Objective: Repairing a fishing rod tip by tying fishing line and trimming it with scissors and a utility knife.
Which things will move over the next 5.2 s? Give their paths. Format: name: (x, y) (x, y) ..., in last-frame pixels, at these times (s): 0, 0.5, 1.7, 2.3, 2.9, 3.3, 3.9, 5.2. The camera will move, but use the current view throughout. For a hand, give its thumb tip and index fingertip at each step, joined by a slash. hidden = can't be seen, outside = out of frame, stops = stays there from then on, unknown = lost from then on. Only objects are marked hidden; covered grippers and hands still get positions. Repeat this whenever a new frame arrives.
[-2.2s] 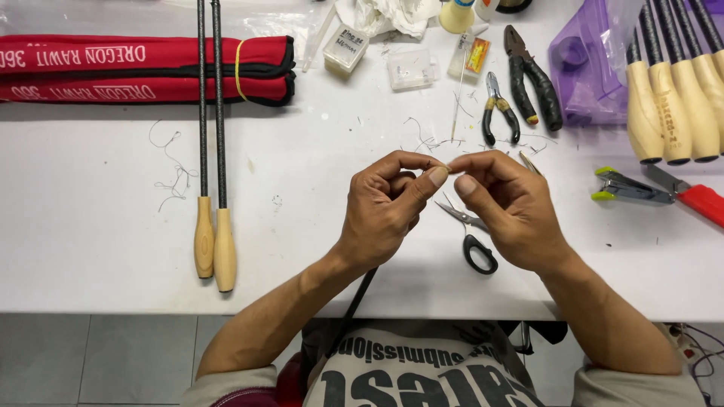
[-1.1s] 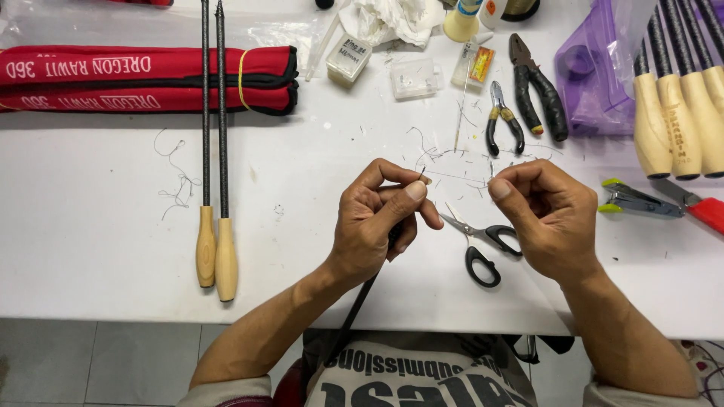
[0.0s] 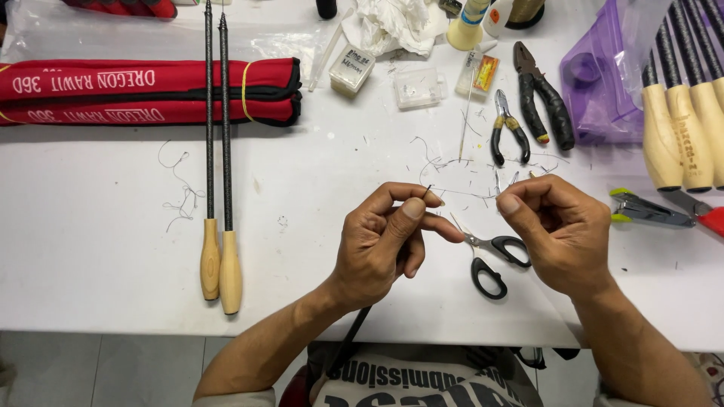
thin fishing line: (463, 193) (460, 190) (462, 194) (460, 197) (481, 202) (489, 216) (459, 223) (461, 199)
left hand: (414, 204)/(435, 208) (413, 196)/(436, 201) (421, 198)/(441, 209) (424, 206)/(439, 209) (445, 225)/(461, 234) (452, 225)/(463, 220) (436, 209)/(453, 210) (418, 204)/(434, 208)
right hand: (504, 198)/(505, 204) (499, 198)/(501, 205) (493, 202)/(495, 210) (488, 204)/(490, 211) (513, 182)/(504, 195) (533, 213)/(522, 215) (469, 251)/(454, 250) (494, 217)/(497, 210)

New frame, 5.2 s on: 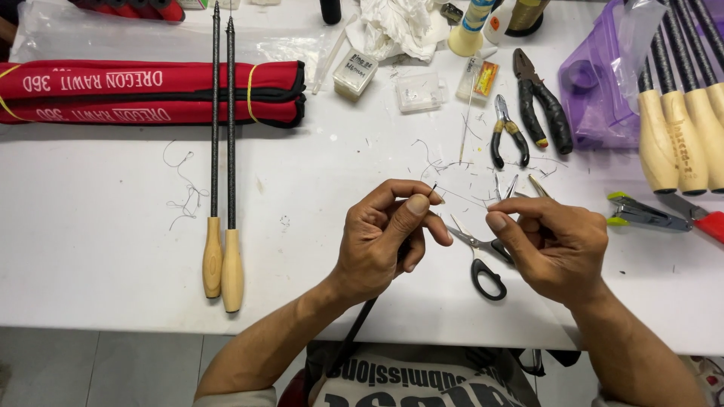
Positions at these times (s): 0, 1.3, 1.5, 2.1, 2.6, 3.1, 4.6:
left hand: (420, 202)/(436, 206) (423, 204)/(447, 212) (425, 204)/(445, 214) (425, 206)/(429, 205) (428, 207)/(445, 215) (430, 207)/(448, 220) (438, 214)/(437, 211)

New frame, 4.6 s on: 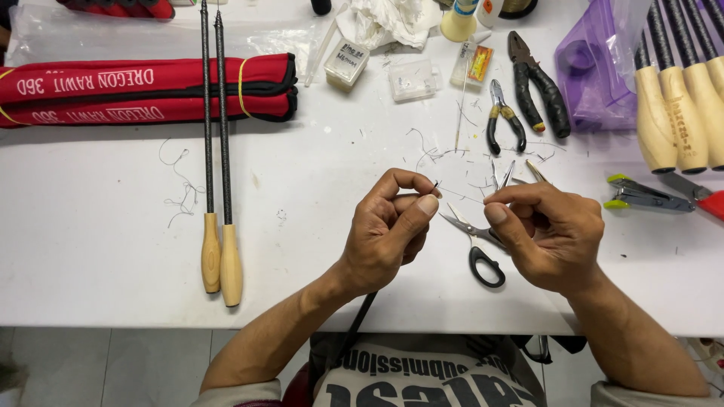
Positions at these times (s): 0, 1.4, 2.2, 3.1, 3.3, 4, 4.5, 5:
left hand: (430, 201)/(430, 198) (416, 193)/(429, 199) (408, 187)/(428, 195) (413, 188)/(430, 195) (412, 188)/(432, 194) (416, 191)/(416, 192) (420, 193)/(438, 199) (420, 192)/(439, 196)
right hand: (493, 205)/(494, 202) (495, 199)/(501, 196) (499, 196)/(505, 193) (499, 195)/(505, 192) (497, 196)/(504, 192) (493, 197)/(500, 195) stops

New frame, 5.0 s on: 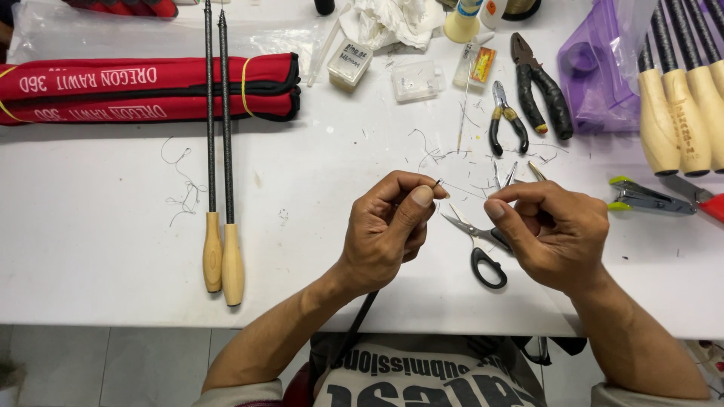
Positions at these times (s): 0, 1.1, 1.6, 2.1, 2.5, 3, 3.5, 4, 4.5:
thin fishing line: (463, 191) (460, 190) (461, 192) (462, 194) (462, 195) (460, 196) (458, 200) stops
left hand: (423, 193)/(442, 198) (420, 192)/(429, 189) (422, 195)/(440, 199) (420, 193)/(441, 205) (421, 195)/(442, 208) (421, 198)/(438, 204) (425, 196)/(439, 198) (435, 206)/(435, 202) (435, 199)/(439, 194)
right hand: (492, 202)/(499, 200) (496, 202)/(502, 202) (495, 204)/(499, 201) (493, 204)/(497, 201) (491, 205)/(494, 203) (485, 208)/(491, 207) (484, 220)/(488, 219) (477, 212)/(480, 214) (467, 209)/(466, 209)

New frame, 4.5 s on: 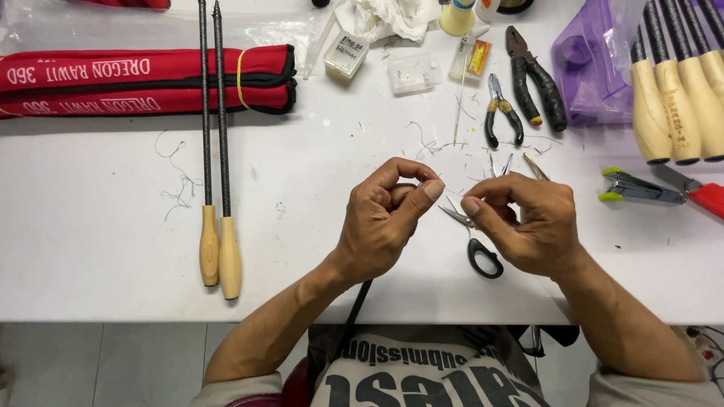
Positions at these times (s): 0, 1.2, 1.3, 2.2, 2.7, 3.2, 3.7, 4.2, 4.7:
black fishing rod with thin tip: (365, 288) (353, 273) (353, 273) (354, 275) (353, 279) stops
long thin metal needle: (459, 99) (444, 88) (444, 89) (445, 93) (470, 192) (466, 190) (470, 189) (465, 98) (443, 86)
left hand: (435, 188)/(439, 184) (407, 168)/(413, 167) (408, 167)/(414, 166) (410, 169)/(416, 168) (413, 171)/(415, 176) stops
right hand: (466, 198)/(466, 199) (455, 88)/(456, 92) (456, 89)/(456, 93) (454, 89)/(456, 94) (489, 194)/(493, 192) (487, 191)/(488, 191) (486, 189)/(489, 190) (474, 98)/(476, 105) (447, 84)/(452, 92)

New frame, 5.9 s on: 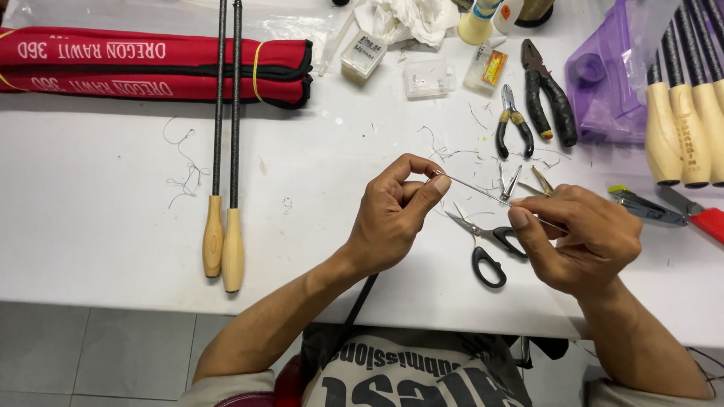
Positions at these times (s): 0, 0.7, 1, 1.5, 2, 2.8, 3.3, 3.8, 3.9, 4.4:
long thin metal needle: (502, 201) (503, 202) (504, 203) (503, 202) (501, 201) (500, 194) (501, 196) (501, 196) (502, 192) (509, 153)
left hand: (444, 181)/(439, 188) (443, 182)/(439, 188) (442, 181)/(438, 187) (441, 181)/(437, 185) (419, 191)/(427, 159) (427, 189)/(426, 157) (428, 184)/(429, 154) stops
right hand: (517, 203)/(519, 205) (515, 202)/(518, 206) (515, 203)/(518, 205) (515, 203)/(518, 205) (516, 204)/(519, 206) (513, 197)/(516, 201) (514, 199)/(517, 201) (515, 196)/(518, 202) (515, 195)/(518, 201) (521, 159)/(525, 161)

